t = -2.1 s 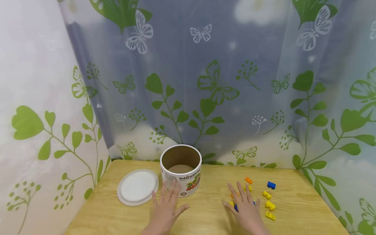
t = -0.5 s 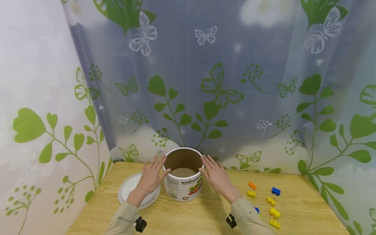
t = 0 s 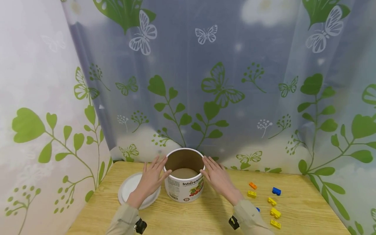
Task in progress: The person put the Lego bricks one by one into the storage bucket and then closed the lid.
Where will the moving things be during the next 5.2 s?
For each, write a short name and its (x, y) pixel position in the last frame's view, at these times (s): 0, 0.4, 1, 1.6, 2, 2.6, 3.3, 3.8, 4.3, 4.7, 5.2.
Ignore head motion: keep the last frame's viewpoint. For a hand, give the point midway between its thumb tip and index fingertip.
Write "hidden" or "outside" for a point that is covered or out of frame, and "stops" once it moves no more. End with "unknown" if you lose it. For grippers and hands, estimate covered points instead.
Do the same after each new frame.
white cardboard storage bucket: (184, 175) (186, 177) (189, 183) (194, 189) (197, 194) (198, 200) stops
left hand: (170, 162) (172, 164) (174, 169) (178, 174) (180, 180) (181, 185) (184, 179) stops
right hand: (201, 162) (203, 165) (207, 170) (213, 176) (216, 181) (218, 187) unknown

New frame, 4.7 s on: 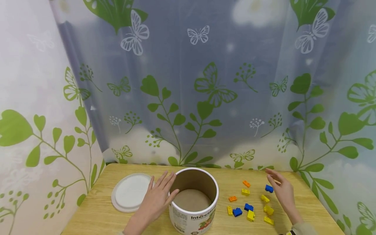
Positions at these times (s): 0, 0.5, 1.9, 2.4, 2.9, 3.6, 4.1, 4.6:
blue Lego brick: (269, 189) (269, 189) (268, 184) (256, 177) (244, 175) (225, 169) (209, 170) (198, 175)
right hand: (262, 169) (262, 177) (260, 179) (248, 173) (238, 171) (219, 166) (204, 168) (194, 172)

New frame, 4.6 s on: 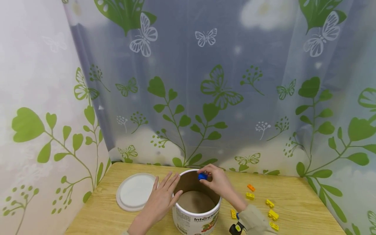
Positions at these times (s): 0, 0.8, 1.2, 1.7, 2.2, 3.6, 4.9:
blue Lego brick: (202, 177) (181, 198) hidden hidden hidden hidden hidden
small yellow Lego brick: (270, 204) (270, 204) (270, 204) (270, 204) hidden (269, 201) (255, 181)
right hand: (199, 174) (197, 174) (201, 171) (218, 168) (245, 170) (263, 197) (249, 178)

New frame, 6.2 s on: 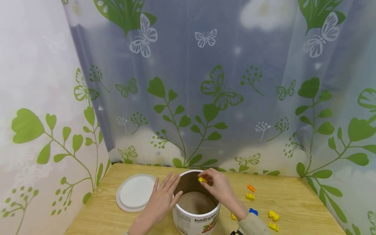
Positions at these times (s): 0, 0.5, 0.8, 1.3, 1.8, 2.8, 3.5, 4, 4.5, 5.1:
small yellow Lego brick: (202, 180) (200, 182) (202, 200) stops
thick yellow Lego brick: (274, 215) (274, 215) (274, 215) (274, 215) (274, 215) (274, 215) (273, 215) (272, 207) (268, 199) (256, 191)
right hand: (200, 177) (198, 179) (200, 177) (208, 174) (231, 174) (263, 199) (266, 210) (265, 201) (261, 194) (250, 186)

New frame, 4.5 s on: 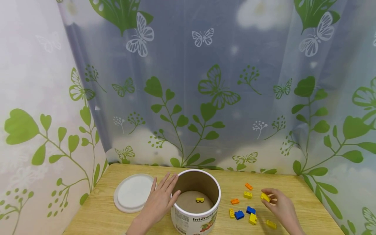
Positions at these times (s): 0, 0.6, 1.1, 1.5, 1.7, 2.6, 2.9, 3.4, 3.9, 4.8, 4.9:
thick yellow Lego brick: (265, 197) (253, 189) (231, 180) (215, 175) (207, 175) (200, 202) stops
right hand: (258, 193) (247, 185) (226, 175) (211, 172) (204, 173) (192, 177) (198, 173) (217, 172) (239, 177) (260, 211) (261, 213)

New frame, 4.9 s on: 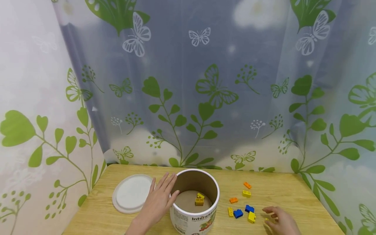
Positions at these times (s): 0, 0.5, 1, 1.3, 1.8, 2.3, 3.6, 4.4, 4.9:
flat yellow Lego brick: (269, 221) (269, 221) (266, 211) (262, 201) (251, 187) (238, 178) (193, 181) (193, 211) (193, 211)
right hand: (259, 212) (262, 217) (260, 207) (256, 197) (245, 185) (233, 175) (192, 178) (199, 169) (219, 168)

